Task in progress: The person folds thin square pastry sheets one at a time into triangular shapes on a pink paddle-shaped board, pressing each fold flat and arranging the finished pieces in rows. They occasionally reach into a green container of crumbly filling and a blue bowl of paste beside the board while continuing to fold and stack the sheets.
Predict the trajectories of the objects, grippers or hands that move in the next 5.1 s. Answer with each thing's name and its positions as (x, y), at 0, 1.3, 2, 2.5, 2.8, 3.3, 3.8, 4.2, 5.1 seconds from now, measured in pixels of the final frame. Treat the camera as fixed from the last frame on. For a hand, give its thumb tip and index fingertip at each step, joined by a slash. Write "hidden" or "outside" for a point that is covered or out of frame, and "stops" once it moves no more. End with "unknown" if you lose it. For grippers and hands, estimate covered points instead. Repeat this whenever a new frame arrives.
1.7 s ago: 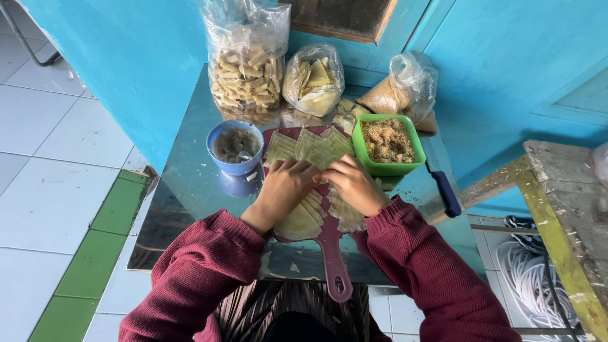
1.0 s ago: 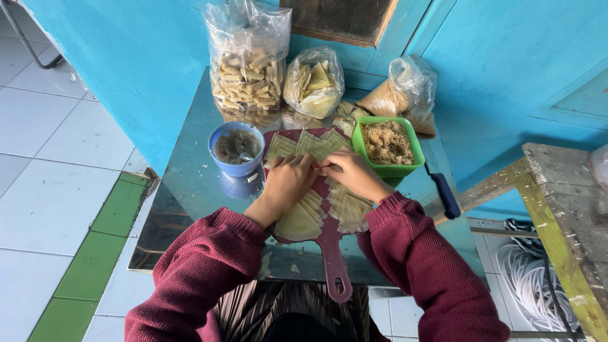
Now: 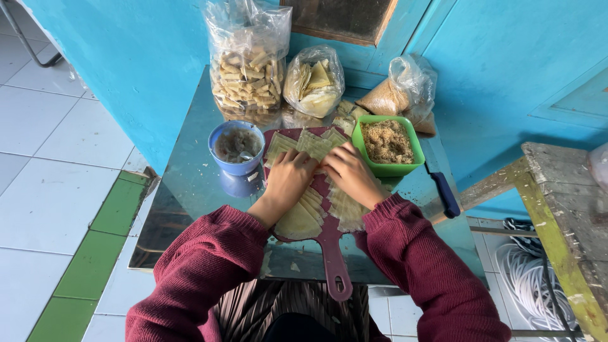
thin pastry wrapper: (318, 164) (316, 161) (317, 158) (320, 153) (322, 149) (368, 169) (388, 190) stops
left hand: (315, 173)/(312, 168) (306, 177)/(307, 147) (311, 179)/(311, 169) (305, 184)/(309, 168) (306, 183)/(310, 169) (305, 186)/(310, 172) (316, 170)/(315, 165) (318, 172)/(315, 166) (301, 162)/(296, 159)
right hand: (325, 169)/(328, 165) (335, 168)/(322, 158) (320, 162)/(320, 156) (332, 165)/(322, 154) (326, 158)/(318, 144) (369, 175)/(370, 164) (390, 174)/(398, 176) (384, 151)/(385, 145) (370, 132)/(371, 132)

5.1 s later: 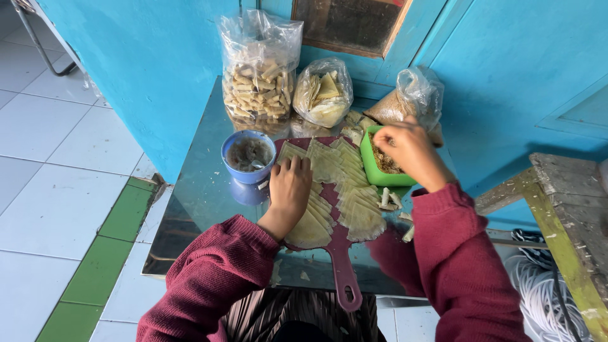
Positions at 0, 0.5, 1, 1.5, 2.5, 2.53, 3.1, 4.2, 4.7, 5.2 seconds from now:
left hand: (309, 171)/(304, 168) (312, 177)/(303, 170) (314, 176)/(303, 170) (312, 173)/(307, 169) (324, 171)/(319, 168) (324, 172)/(319, 169) (318, 173)/(317, 170) (322, 174)/(317, 173) (322, 177)/(313, 165) (322, 178)/(314, 166)
right hand: (377, 142)/(379, 142) (323, 174)/(322, 167) (325, 172)/(325, 168) (327, 172)/(330, 168) (338, 171)/(344, 165) (337, 171)/(343, 164) (335, 171)/(341, 163) (332, 172)/(330, 165) (332, 172)/(329, 167) (335, 179)/(325, 174)

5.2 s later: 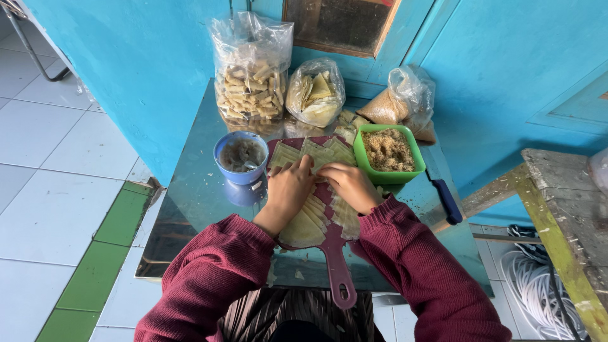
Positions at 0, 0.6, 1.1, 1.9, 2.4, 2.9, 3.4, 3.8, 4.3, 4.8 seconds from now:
thin pastry wrapper: (317, 165) (321, 164) (316, 164) (317, 163) (317, 161) (317, 158) (316, 159) (314, 157) (316, 158) (316, 150)
left hand: (317, 177)/(309, 166) (314, 179)/(320, 172) (314, 168)/(307, 162) (318, 170)/(313, 167) (320, 171)/(310, 167) (317, 169)/(312, 164) (312, 167)/(310, 164) (307, 167)/(307, 162) (311, 184)/(310, 168) (313, 184)/(312, 171)
right hand: (330, 178)/(320, 174) (333, 173)/(326, 170) (321, 172)/(323, 166) (323, 171)/(325, 166) (322, 172)/(324, 163) (322, 170)/(323, 165) (323, 170)/(322, 164) (323, 163)/(319, 156) (333, 168)/(319, 158) (317, 157)/(311, 146)

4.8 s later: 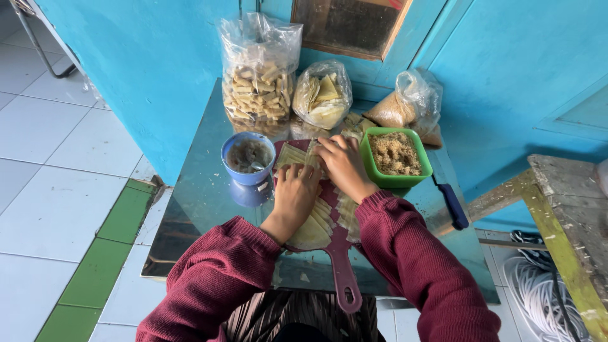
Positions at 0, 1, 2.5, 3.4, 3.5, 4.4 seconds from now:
thin pastry wrapper: (321, 152) (386, 207) hidden hidden hidden hidden
left hand: (317, 186)/(316, 173) (313, 175)/(318, 167) (306, 179)/(300, 170) (308, 176)/(301, 172) (300, 177)/(299, 167) (311, 169)/(305, 164)
right hand: (322, 159)/(316, 148) (401, 169)/(400, 165) (314, 171)/(315, 164) (326, 169)/(326, 165) (326, 169)/(330, 164) (331, 168)/(336, 163)

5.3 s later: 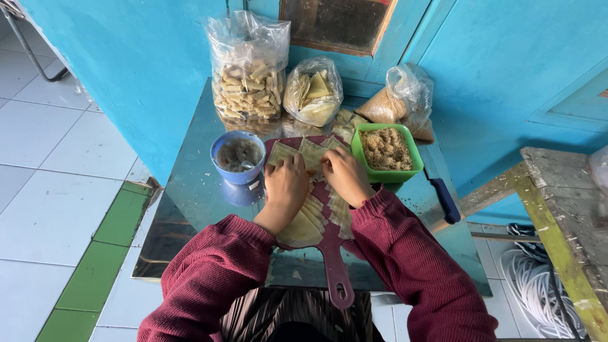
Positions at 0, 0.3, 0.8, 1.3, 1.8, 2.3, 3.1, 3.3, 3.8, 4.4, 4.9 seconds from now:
right hand: (326, 167)/(326, 163) (323, 169)/(327, 165) (318, 168)/(322, 164) (313, 172)/(311, 166) (318, 174)/(317, 172) (317, 177)/(314, 170) (312, 168)/(311, 165) (315, 174)/(314, 168) (313, 164)/(311, 158) stops

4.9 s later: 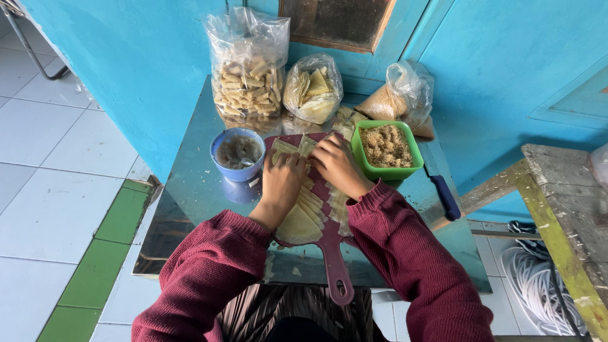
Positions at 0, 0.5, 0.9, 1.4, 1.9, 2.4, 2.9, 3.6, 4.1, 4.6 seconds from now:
thin pastry wrapper: (307, 153) (308, 154) (307, 155) (307, 156) (306, 151) (384, 189) (387, 199) (387, 199) hidden hidden
left hand: (301, 165)/(299, 164) (300, 167)/(299, 161) (299, 168)/(298, 162) (297, 173)/(299, 169) (297, 173)/(301, 168) (309, 168)/(309, 161) (305, 162)/(312, 158) (297, 166)/(303, 155) (301, 170)/(291, 163) (305, 168)/(292, 162)
right hand: (314, 163)/(311, 156) (314, 163)/(312, 154) (313, 165)/(313, 158) (314, 156)/(308, 150) (307, 151)/(306, 144) (385, 190)/(390, 184) (376, 141)/(376, 131) (384, 132)/(385, 132) (308, 162)/(310, 156) (314, 161)/(312, 157)

